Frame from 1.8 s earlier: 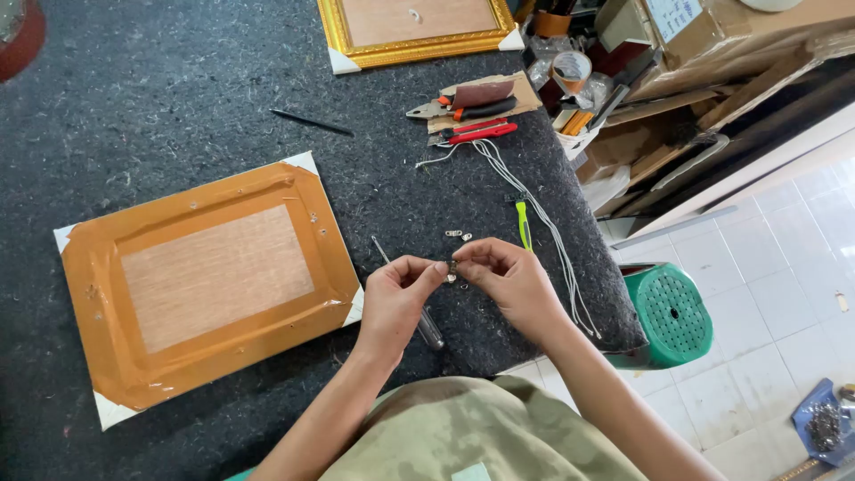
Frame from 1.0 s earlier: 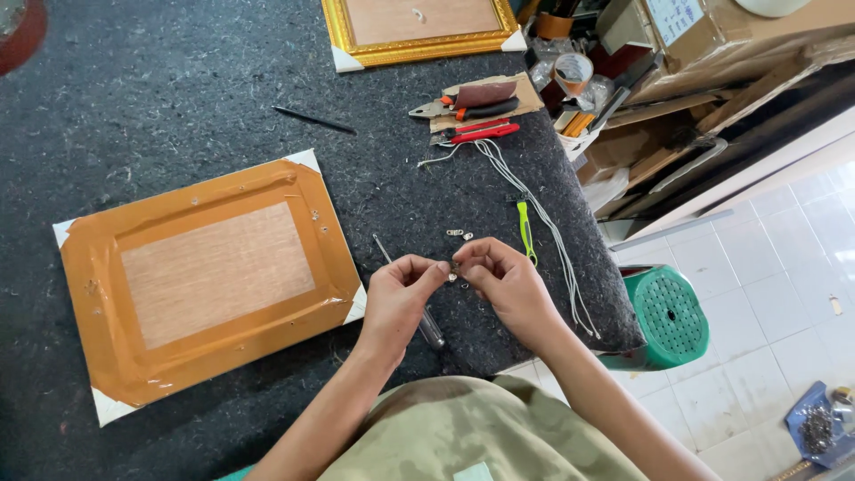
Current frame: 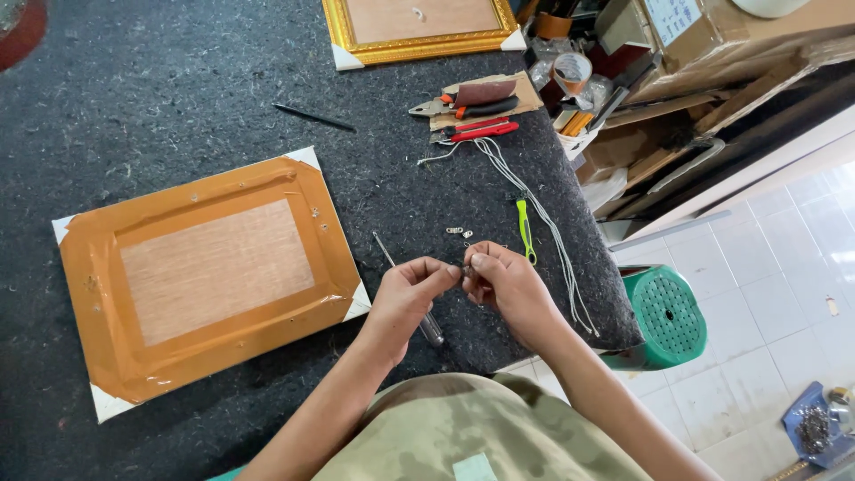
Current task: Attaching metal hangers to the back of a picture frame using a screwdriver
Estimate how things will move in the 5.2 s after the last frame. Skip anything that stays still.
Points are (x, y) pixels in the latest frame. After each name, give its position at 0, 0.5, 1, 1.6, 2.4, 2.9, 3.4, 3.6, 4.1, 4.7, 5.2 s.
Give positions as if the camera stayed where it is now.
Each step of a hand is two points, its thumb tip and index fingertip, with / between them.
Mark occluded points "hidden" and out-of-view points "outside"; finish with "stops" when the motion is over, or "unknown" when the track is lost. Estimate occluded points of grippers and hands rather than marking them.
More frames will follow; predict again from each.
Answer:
small metal hanger: hidden (488, 275) (488, 275) (494, 265) (502, 254) (500, 253) hidden hidden hidden hidden hidden
left hand: (462, 269)/(459, 280) (446, 263)/(448, 269) (447, 264)/(448, 268) (448, 266)/(449, 268) (445, 265)/(447, 269) (452, 266)/(453, 267) (444, 260)/(445, 261) (441, 260)/(441, 262) (443, 262)/(446, 264) (449, 264)/(450, 271) (459, 257)/(460, 264)
right hand: (474, 256)/(463, 263) (505, 227)/(504, 254) (531, 244)/(530, 216) (497, 269)/(504, 268) (512, 247)/(515, 244) (512, 246)/(513, 235) (459, 266)/(464, 248) (458, 264)/(459, 253) (457, 267)/(460, 252) (454, 272)/(457, 258) (456, 279)/(461, 256)

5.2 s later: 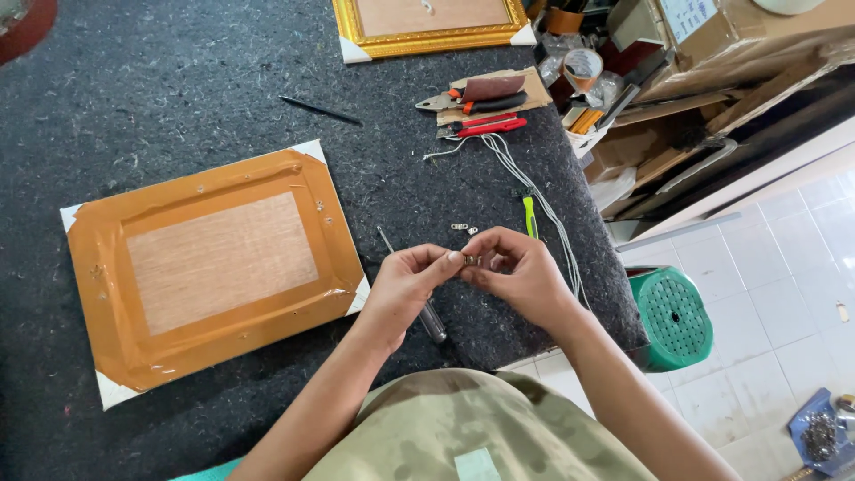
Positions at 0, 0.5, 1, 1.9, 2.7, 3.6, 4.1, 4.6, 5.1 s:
small metal hanger: (469, 259) (469, 265) (473, 267) (474, 269) (475, 281) (469, 268) (454, 271) stops
left hand: (463, 254)/(464, 261) (466, 265)/(459, 267) (471, 273)/(464, 261) (467, 268)/(466, 269) (475, 286)/(475, 273) (466, 276)/(467, 264) (447, 278)/(450, 264) (444, 273)/(448, 261) (445, 276)/(446, 268)
right hand: (460, 276)/(466, 254) (469, 277)/(467, 248) (475, 271)/(490, 253) (475, 274)/(488, 257) (472, 280)/(482, 258) (471, 270)/(487, 259) (535, 244)/(533, 241) (502, 272)/(506, 276) (459, 282)/(459, 272)

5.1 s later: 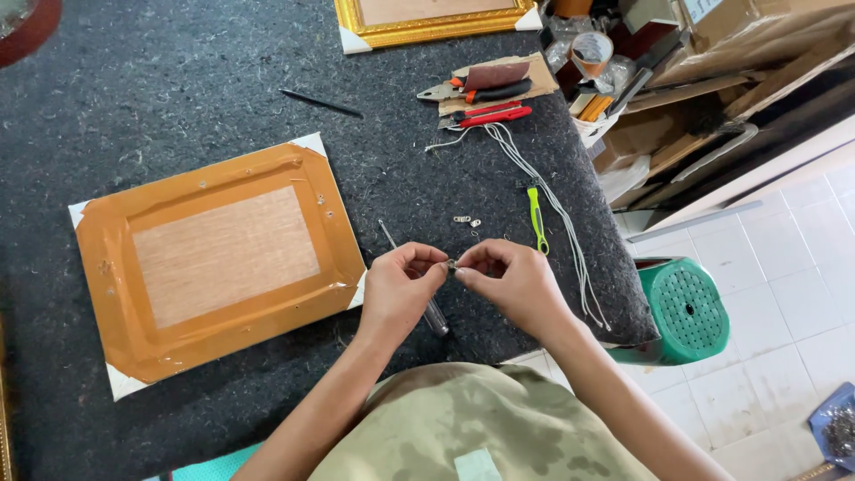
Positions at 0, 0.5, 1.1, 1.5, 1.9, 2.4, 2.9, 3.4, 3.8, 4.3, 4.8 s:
screwdriver with clear and red handle: (432, 310) (432, 310) (432, 310) (432, 310) (432, 310) (432, 310) (432, 310) (385, 275) (339, 276) (312, 298) (315, 298)
small metal hanger: (452, 265) (451, 261) (453, 250) (436, 255) (389, 273) (322, 294) (285, 298) (310, 256) (320, 247) stops
left hand: (445, 270)/(447, 262) (446, 267)/(449, 258) (445, 260)/(448, 252) (427, 261)/(430, 262) (376, 282)/(379, 281) (312, 306)/(308, 302) (273, 309)/(273, 301) (301, 259)/(305, 254) (309, 248)/(318, 240) stops
right hand: (459, 277)/(460, 266) (457, 270)/(460, 260) (460, 254)/(459, 252) (447, 260)/(443, 256) (407, 264)/(393, 266) (340, 289)/(344, 267) (295, 297)/(311, 270) (392, 307)/(401, 266) (350, 298)/(358, 260) (326, 316)/(335, 281) (331, 319)/(339, 283)

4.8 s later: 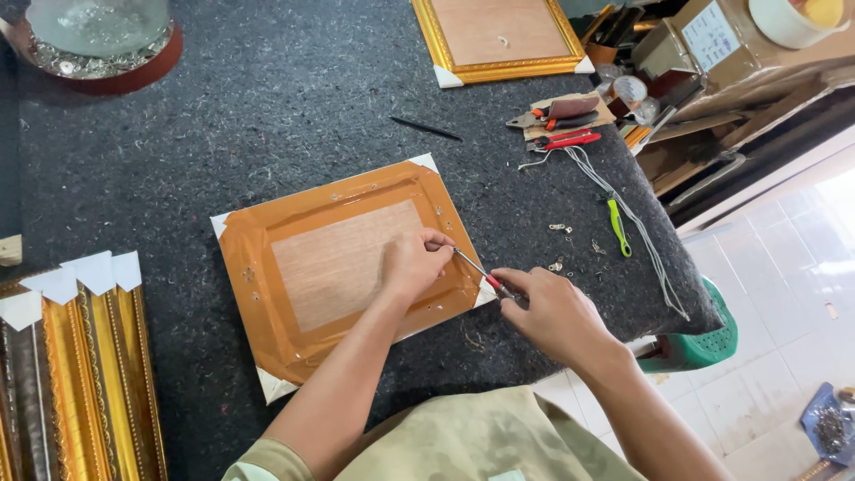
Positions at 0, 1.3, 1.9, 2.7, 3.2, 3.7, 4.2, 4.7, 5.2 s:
screwdriver with clear and red handle: (496, 283) (475, 235) (481, 231) (479, 226) (484, 227) (498, 231) (488, 231) stops
right hand: (504, 303)/(494, 275) (475, 216)/(487, 224) (498, 219)/(494, 224) (486, 193)/(498, 203) (506, 218)/(496, 225) (542, 220)/(507, 207) (480, 202)/(519, 211) (492, 207)/(502, 225) (501, 205)/(516, 223)

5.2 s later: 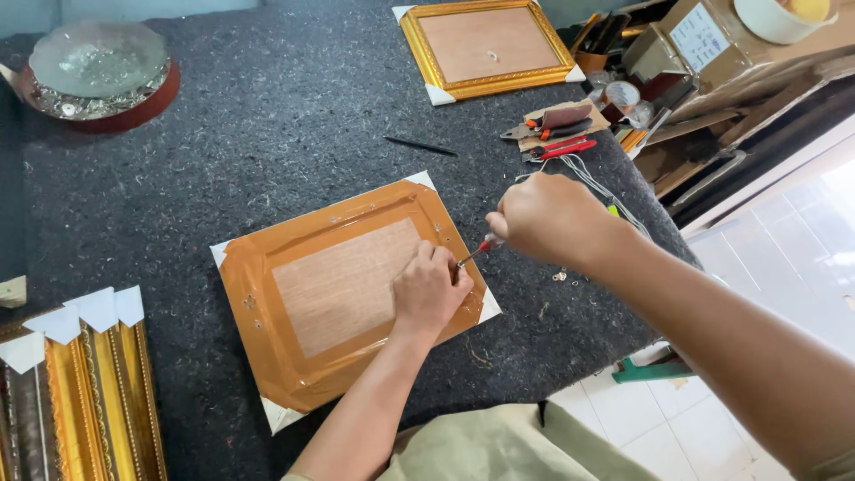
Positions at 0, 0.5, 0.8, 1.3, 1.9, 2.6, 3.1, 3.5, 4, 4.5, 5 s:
right hand: (499, 219)/(515, 236) (483, 217)/(496, 233) (492, 216)/(500, 234) (497, 221)/(504, 239) (499, 224)/(507, 236) stops

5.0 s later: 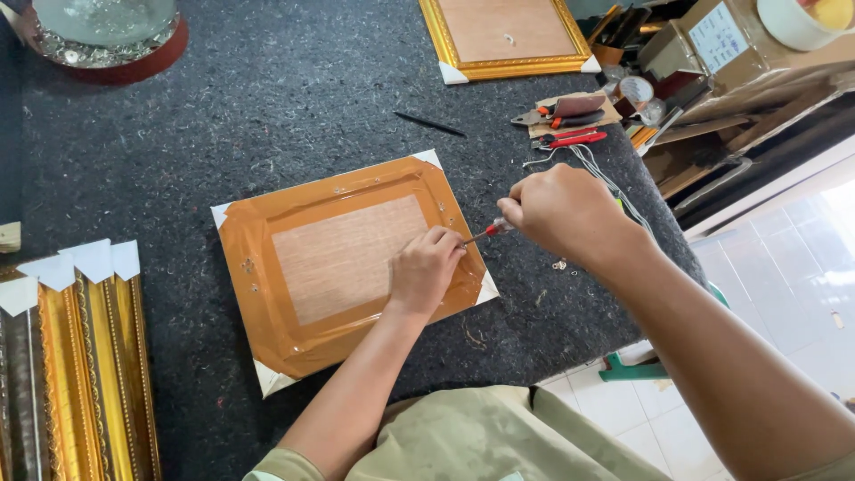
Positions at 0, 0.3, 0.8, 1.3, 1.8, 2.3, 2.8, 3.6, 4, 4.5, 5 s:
left hand: (463, 251)/(458, 247) (459, 253)/(458, 251) (465, 246)/(459, 249) (470, 254)/(461, 244) (473, 250)/(468, 241) (459, 254)/(462, 242) (457, 255)/(453, 246) (477, 263)/(450, 243) (460, 253)/(454, 245) stops

